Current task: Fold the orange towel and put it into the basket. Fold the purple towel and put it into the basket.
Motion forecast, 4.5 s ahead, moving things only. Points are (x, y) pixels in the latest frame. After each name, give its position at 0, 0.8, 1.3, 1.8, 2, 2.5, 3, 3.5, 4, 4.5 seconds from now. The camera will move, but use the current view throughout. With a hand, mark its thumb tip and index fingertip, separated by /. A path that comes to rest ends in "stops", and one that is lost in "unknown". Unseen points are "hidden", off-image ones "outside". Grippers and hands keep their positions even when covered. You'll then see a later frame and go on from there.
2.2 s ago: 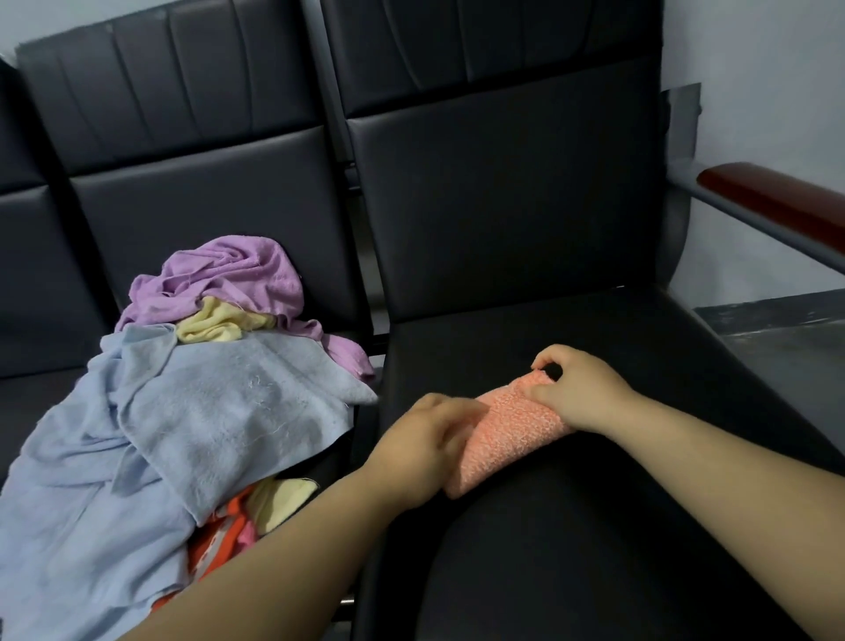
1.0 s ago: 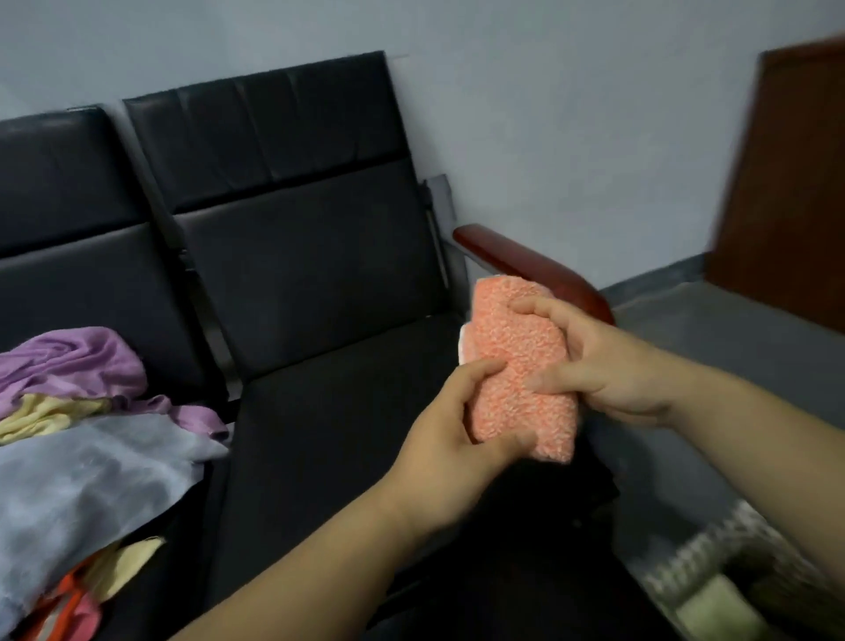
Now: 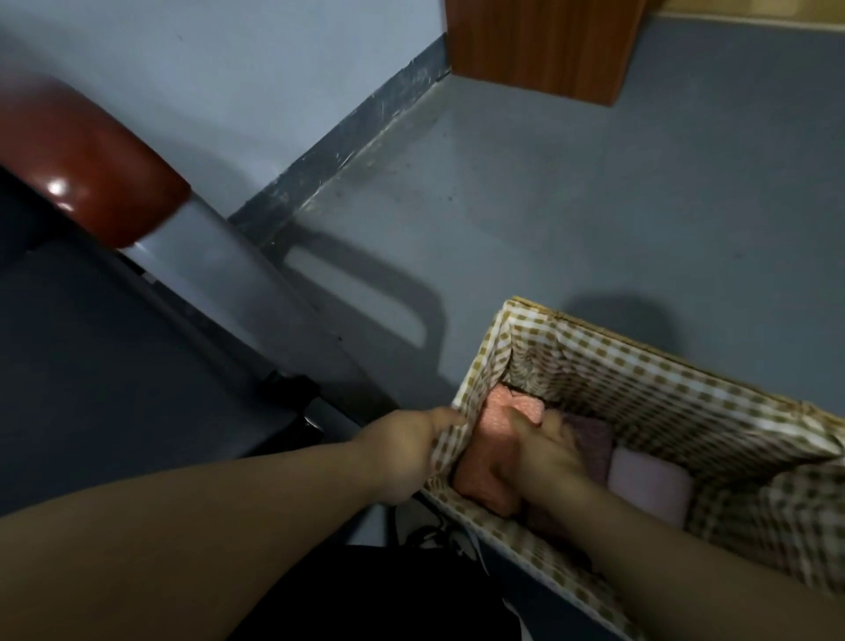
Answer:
left hand: (429, 450)/(461, 414) outside unknown
right hand: (491, 465)/(507, 403) outside unknown

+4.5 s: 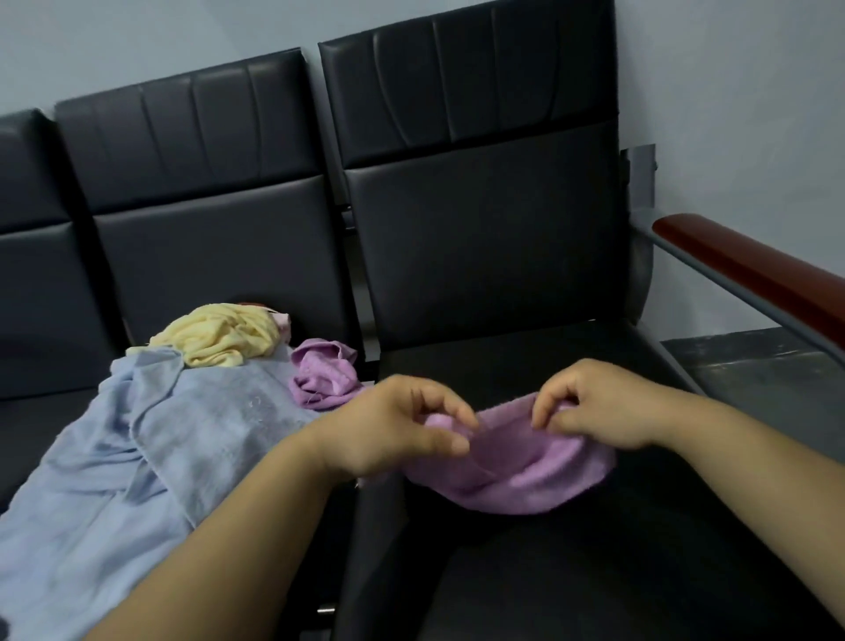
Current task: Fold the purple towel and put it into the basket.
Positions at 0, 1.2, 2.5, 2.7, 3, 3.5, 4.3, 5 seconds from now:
purple towel: (495, 460) (479, 412) (480, 445) (473, 466) (472, 456) (445, 400) (472, 341) (452, 324)
left hand: (463, 443)/(472, 428) (453, 435)/(463, 434) (401, 404)/(415, 393) (428, 437)/(443, 449) (397, 419)/(417, 425) (349, 400)/(373, 402) outside (282, 189)/(326, 172)
right hand: (546, 428)/(529, 432) (541, 347)/(525, 356) (513, 444)/(505, 453) (519, 447)/(509, 441) (518, 484)/(503, 471) (487, 387)/(472, 391) (565, 45)/outside (543, 110)/(469, 138)

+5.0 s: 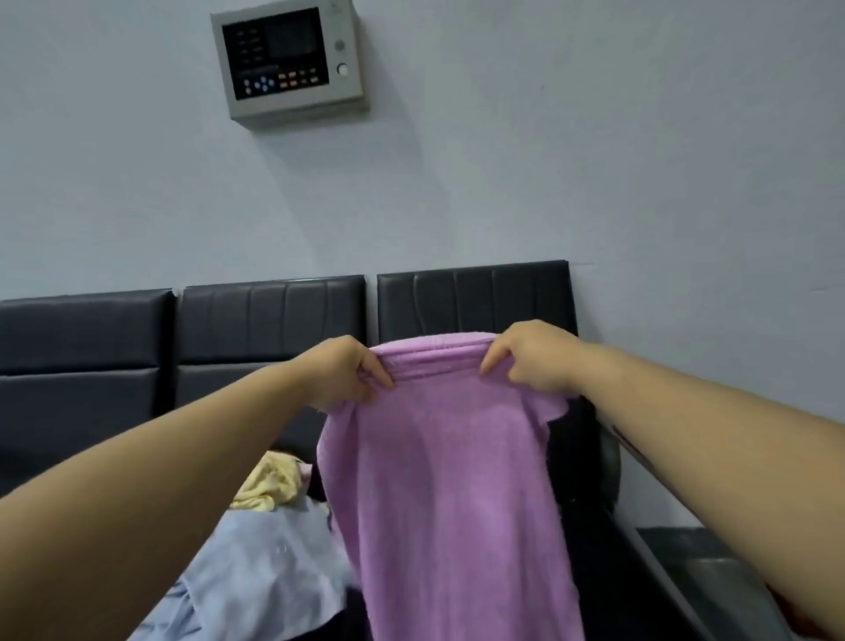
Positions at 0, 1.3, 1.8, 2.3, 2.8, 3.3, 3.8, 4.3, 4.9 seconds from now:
purple towel: (456, 489) outside outside outside outside outside outside outside outside
left hand: (365, 395)/(393, 388) outside (395, 627)/(396, 612) (366, 619)/(373, 618) (364, 612)/(368, 608) (380, 611)/(381, 610) (373, 605)/(377, 605) (376, 609)/(369, 616) (352, 528)/(354, 525)
right hand: (518, 370)/(477, 377) outside (556, 606)/(542, 575) (565, 599)/(557, 591) (574, 622)/(558, 603) (574, 591)/(563, 579) (571, 579)/(562, 578) (570, 598)/(552, 583) (557, 539)/(544, 538)

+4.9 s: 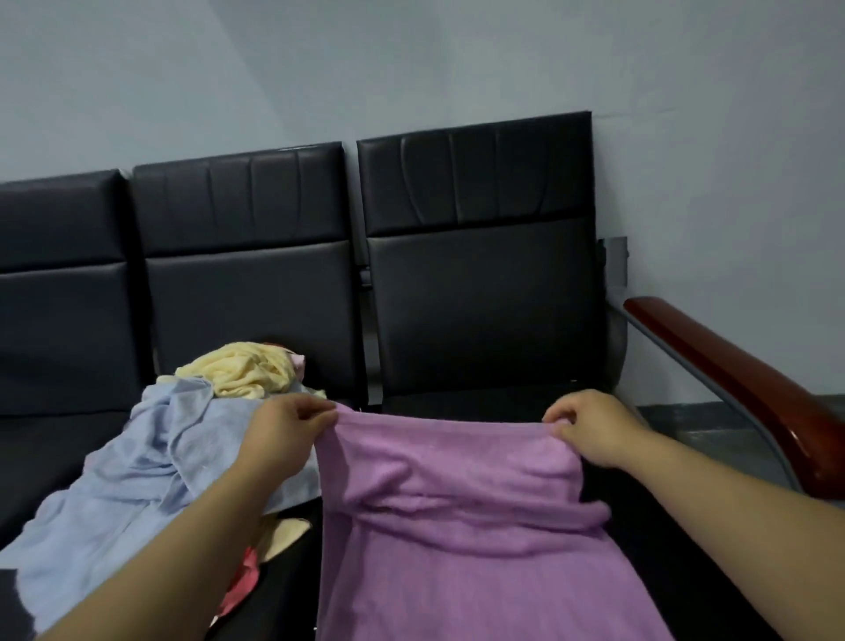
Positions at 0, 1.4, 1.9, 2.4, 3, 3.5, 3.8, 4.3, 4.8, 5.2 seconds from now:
purple towel: (469, 535) (476, 502) (477, 499) (481, 491) (505, 478) (507, 476) (502, 462) (494, 514) (484, 527) (482, 526)
left hand: (339, 414)/(340, 411) (352, 447)/(358, 448) (375, 453)/(377, 444) (457, 490)/(465, 478) (484, 501)/(480, 480) (487, 545)/(498, 539) (457, 495)/(455, 492) (423, 527)/(426, 517) (414, 461)/(417, 457) (413, 464)/(416, 465)
right hand: (558, 419)/(544, 418) (587, 438)/(572, 427) (557, 437)/(548, 430) (525, 482)/(508, 472) (544, 555)/(527, 519) (554, 578)/(546, 538) (557, 513)/(556, 499) (560, 529)/(549, 517) (526, 453)/(520, 440) (503, 454)/(505, 447)

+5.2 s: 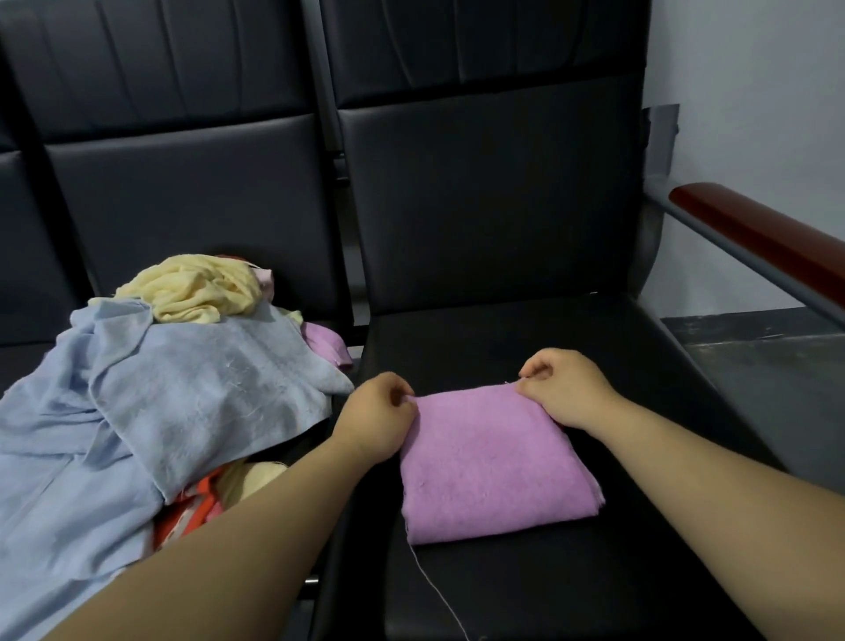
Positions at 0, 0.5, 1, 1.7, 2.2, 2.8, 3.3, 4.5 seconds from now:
purple towel: (491, 463) (499, 454) (480, 445) (485, 440) (480, 420) (493, 421) (492, 430) outside
left hand: (408, 396)/(413, 397) (444, 433)/(453, 428) (465, 532)/(465, 472) (427, 434)/(432, 419) (417, 391)/(418, 381) (445, 425)/(467, 415) (449, 441)/(473, 421) outside
right hand: (516, 381)/(518, 373) (527, 395)/(521, 385) (516, 495)/(493, 464) (535, 463)/(514, 407) (524, 394)/(516, 379) (526, 378)/(515, 380) (533, 409)/(516, 404) outside

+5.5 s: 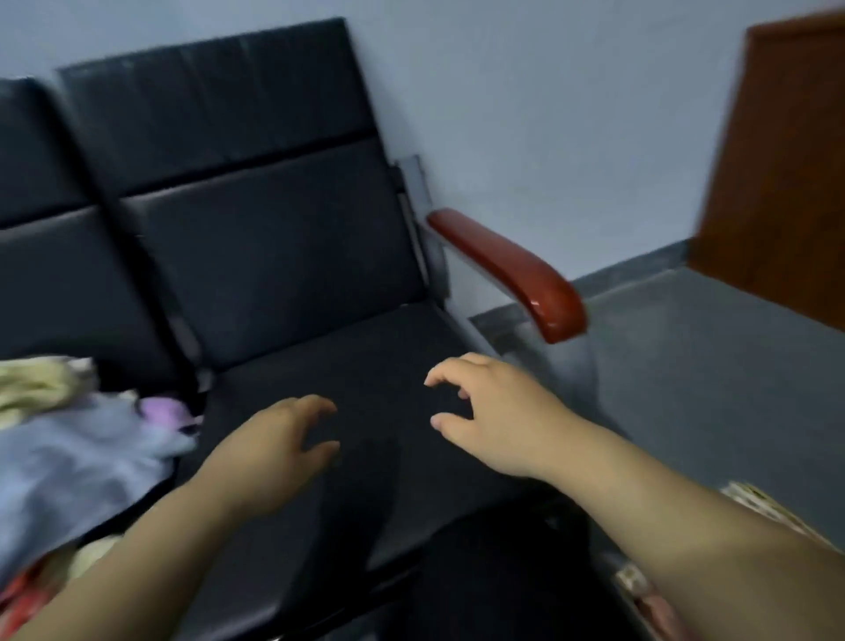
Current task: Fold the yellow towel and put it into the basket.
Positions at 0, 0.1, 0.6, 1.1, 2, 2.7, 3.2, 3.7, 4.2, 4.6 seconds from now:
yellow towel: (32, 389) (32, 389) (32, 389) outside (209, 418) (320, 434) (309, 422) (303, 422) (306, 438) (282, 424)
left hand: (338, 447)/(336, 409) (236, 462)/(232, 425) outside outside (187, 432)/(181, 439) (274, 461)/(274, 432) (308, 473)/(322, 447) (319, 456)/(332, 451) (258, 420)/(261, 410) (214, 380)/(225, 375)
right hand: (430, 415)/(422, 378) (332, 416)/(327, 377) (40, 483)/(61, 437) outside (249, 341)/(239, 332) (342, 432)/(342, 396) (396, 438)/(380, 430) (364, 441)/(354, 440) (310, 406)/(299, 400) (295, 413)/(280, 409)

